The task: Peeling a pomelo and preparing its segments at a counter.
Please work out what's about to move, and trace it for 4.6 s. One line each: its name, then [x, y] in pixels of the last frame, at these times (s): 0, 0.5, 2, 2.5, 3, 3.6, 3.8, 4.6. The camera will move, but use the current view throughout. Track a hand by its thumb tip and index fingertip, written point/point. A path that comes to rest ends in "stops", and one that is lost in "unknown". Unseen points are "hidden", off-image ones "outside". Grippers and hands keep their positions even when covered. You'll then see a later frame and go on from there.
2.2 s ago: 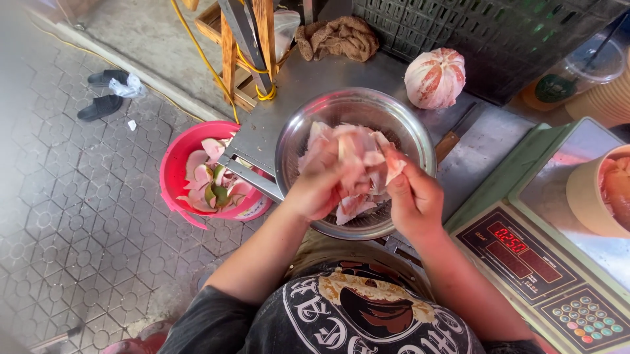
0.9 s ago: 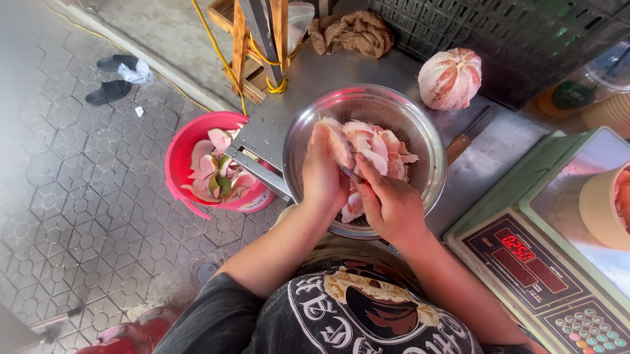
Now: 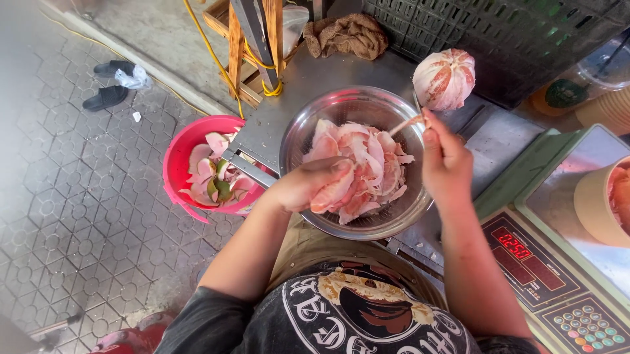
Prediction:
red-handled paring knife: [421, 113] [356, 192] hidden [361, 192] [364, 189] hidden hidden hidden
pomelo segment: [333, 189] [332, 151] [349, 157] [340, 160] [345, 167] [348, 179] [336, 165] [335, 160]
left hand: [342, 162]/[357, 167] [327, 145]/[339, 124] [334, 138]/[348, 128] [320, 131]/[350, 132] [326, 131]/[355, 131] [342, 140]/[356, 139] [325, 137]/[354, 138] [327, 137]/[343, 131]
right hand: [426, 133]/[428, 114] [354, 196]/[362, 157] [386, 174]/[384, 147] [362, 198]/[359, 164] [365, 194]/[367, 161] [409, 154]/[406, 138] [405, 160]/[396, 158] [381, 182]/[383, 147]

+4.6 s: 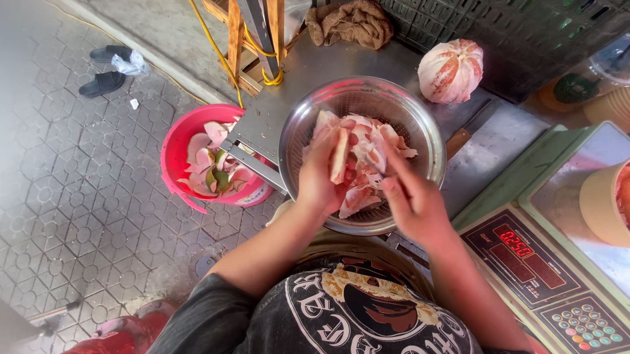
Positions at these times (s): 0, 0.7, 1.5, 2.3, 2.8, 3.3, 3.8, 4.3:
red-handled paring knife: hidden [365, 179] [368, 148] [391, 169] [371, 170] [370, 168] [358, 179] [380, 187]
pomelo segment: [340, 155] [351, 160] [363, 175] [341, 154] [342, 154] [344, 156] [335, 154] [332, 145]
left hand: [332, 131]/[349, 126] [342, 135]/[360, 130] [355, 149]/[374, 149] [327, 131]/[350, 121] [332, 136]/[348, 123] [335, 139]/[349, 127] [324, 137]/[339, 127] [309, 127]/[329, 112]
right hand: [387, 179]/[390, 143] [368, 186]/[363, 154] [379, 162]/[371, 141] [399, 160]/[380, 149] [380, 191]/[370, 157] [380, 189]/[371, 156] [372, 205]/[360, 170] [377, 196]/[374, 167]

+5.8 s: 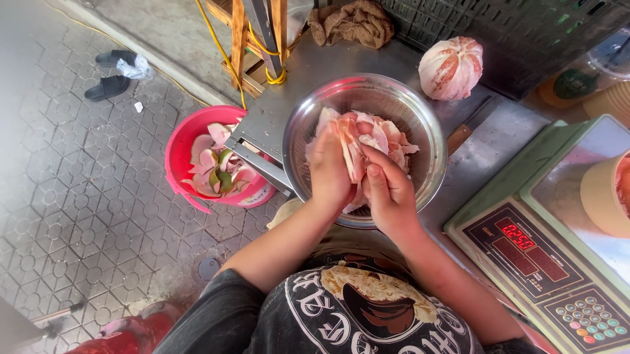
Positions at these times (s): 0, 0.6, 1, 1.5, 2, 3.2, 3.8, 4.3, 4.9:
red-handled paring knife: hidden [391, 159] [461, 158] [470, 166] [454, 182] [500, 153] [496, 150] [493, 139] [488, 132]
whole peeled pomelo: [450, 68] [450, 68] [450, 68] [450, 68] [450, 68] [450, 68] [456, 67] [436, 149] [414, 192]
steel colander: [365, 150] [365, 150] [365, 150] [365, 150] [366, 145] [321, 109] stops
pomelo segment: [350, 150] [368, 152] hidden hidden hidden hidden hidden hidden hidden
pile of pink pomelo membranes: [377, 146] [377, 146] [377, 146] [379, 142] [372, 141] [330, 116] stops
left hand: [334, 130]/[352, 119] [372, 152]/[382, 141] [360, 163]/[346, 106] [348, 151]/[379, 132] [366, 127]/[377, 78] [396, 109]/[419, 31] [478, 82]/[466, 26] [440, 173]/[458, 121] [405, 225]/[401, 174]
right hand: [373, 170]/[365, 149] [397, 166]/[386, 144] [475, 144]/[453, 124] [470, 162]/[466, 133] [449, 181]/[449, 156] [484, 145]/[512, 140] [433, 163]/[450, 144] [469, 156]/[489, 141] [479, 151]/[492, 137]

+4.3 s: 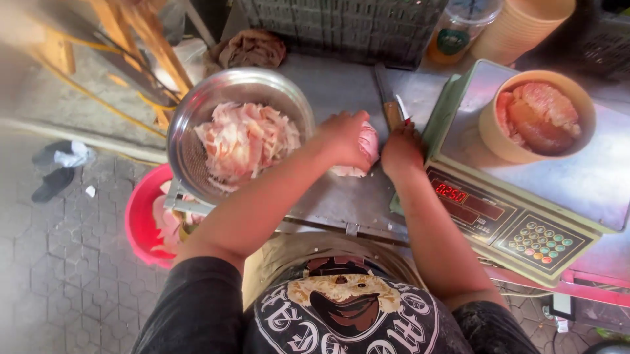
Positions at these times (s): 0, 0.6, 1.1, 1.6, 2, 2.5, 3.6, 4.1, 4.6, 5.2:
red-handled paring knife: [407, 120] [400, 115] [402, 115] [384, 209] [381, 187] [391, 176] [384, 219] [391, 218] [385, 216] [382, 194]
whole peeled pomelo: [354, 148] [346, 196] [332, 205] [341, 198] [347, 178] [343, 179] [353, 180] [358, 179] [359, 180] [359, 164]
left hand: [363, 170]/[363, 118] [349, 230]/[323, 186] [339, 243]/[304, 192] [339, 239]/[308, 186] [343, 221]/[316, 173] [356, 215]/[332, 175] [368, 216]/[331, 156] [370, 215]/[336, 154] [369, 215]/[338, 156] [373, 191]/[342, 142]
right hand: [394, 141]/[406, 121] [400, 134]/[407, 117] [399, 128]/[407, 119] [360, 211]/[359, 187] [363, 194]/[377, 163] [382, 185]/[391, 163] [391, 229]/[391, 216] [395, 226]/[410, 226] [386, 225]/[398, 224] [382, 202]/[393, 203]

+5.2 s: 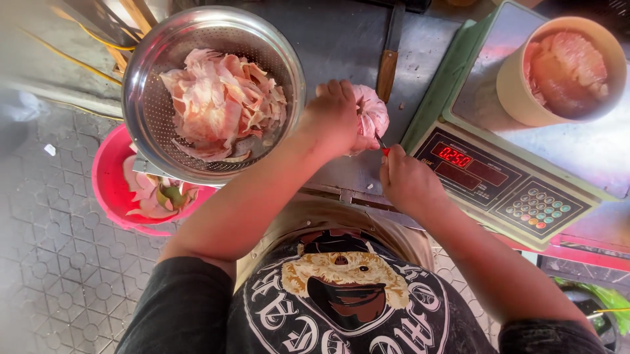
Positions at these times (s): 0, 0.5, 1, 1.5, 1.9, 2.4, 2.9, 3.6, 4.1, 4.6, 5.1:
red-handled paring knife: [385, 150] [373, 132] [369, 133] [367, 134] [367, 138] [367, 128] [384, 140] [372, 145] [389, 182] [425, 51] [425, 51]
whole peeled pomelo: [358, 118] [353, 107] [354, 105] [350, 102] [349, 99] [349, 96] [361, 108] [361, 100] [354, 110] [369, 123] [364, 125]
left hand: [374, 148]/[340, 90] [372, 121]/[337, 82] [374, 119]/[341, 83] [374, 106]/[340, 83] [374, 97]/[339, 89] [375, 78]/[333, 90] [384, 83]/[353, 104] [382, 74]/[354, 102] [360, 99]/[346, 81] [368, 152]/[363, 104] [360, 154]/[359, 110]
right hand: [383, 160]/[395, 161] [368, 141]/[379, 141] [361, 145]/[372, 139] [359, 143]/[369, 140] [358, 149]/[368, 148] [359, 135]/[366, 136] [379, 149]/[387, 148] [363, 155]/[373, 155] [386, 196]/[392, 192] [370, 144]/[377, 99] [367, 153]/[369, 111]

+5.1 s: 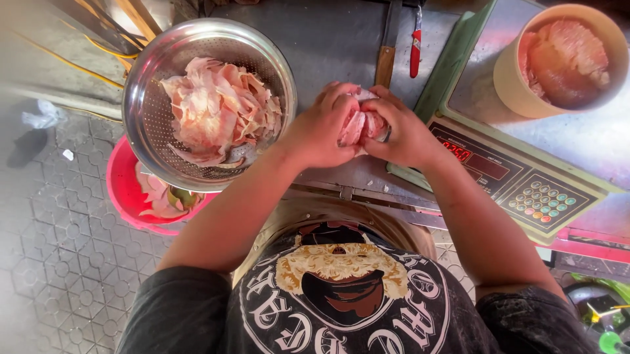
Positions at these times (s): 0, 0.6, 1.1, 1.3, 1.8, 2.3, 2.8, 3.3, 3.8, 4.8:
whole peeled pomelo: [359, 120] [362, 118] [359, 111] [358, 113] [357, 115] [358, 109] [357, 115] [357, 119] [352, 121] [357, 142]
left hand: [356, 150]/[354, 105] [353, 137]/[352, 99] [355, 134]/[340, 65] [352, 130]/[340, 74] [348, 131]/[346, 78] [352, 131]/[337, 79] [350, 132]/[338, 79] [352, 133]/[340, 78] [345, 138]/[341, 85] [328, 138]/[333, 97]
right hand: [363, 148]/[364, 106] [377, 134]/[365, 103] [361, 125]/[360, 99] [365, 122]/[362, 98] [368, 126]/[362, 103] [360, 118]/[369, 81] [368, 125]/[360, 85] [365, 129]/[359, 92] [354, 132]/[359, 95] [385, 145]/[373, 111]

